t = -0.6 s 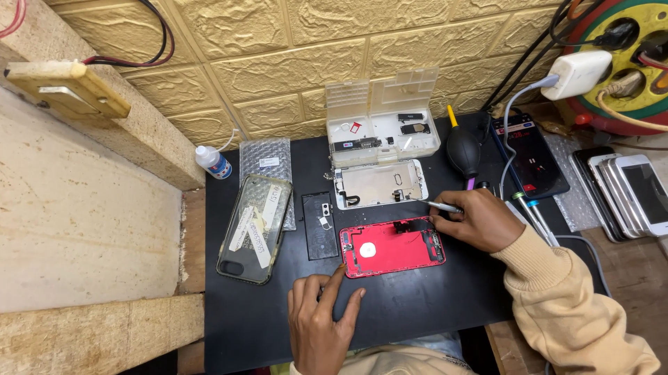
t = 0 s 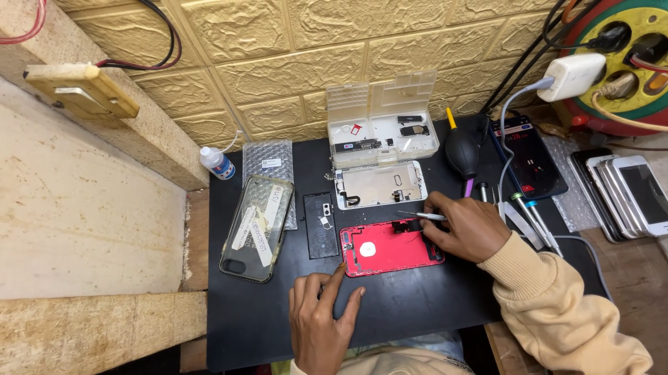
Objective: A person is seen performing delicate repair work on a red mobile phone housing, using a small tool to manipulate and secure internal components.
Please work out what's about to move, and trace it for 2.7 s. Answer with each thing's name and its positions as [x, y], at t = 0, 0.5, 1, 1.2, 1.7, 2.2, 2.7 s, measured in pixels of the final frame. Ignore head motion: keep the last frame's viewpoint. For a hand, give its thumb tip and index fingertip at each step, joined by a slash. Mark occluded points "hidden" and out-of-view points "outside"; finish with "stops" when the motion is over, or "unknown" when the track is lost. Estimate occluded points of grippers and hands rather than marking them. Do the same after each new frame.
thin metal tweezers: [425, 216] [421, 205] [401, 217] [400, 216] stops
right hand: [426, 225]/[433, 213] [421, 213]/[423, 202] [403, 220]/[398, 213] [401, 218]/[396, 213] stops

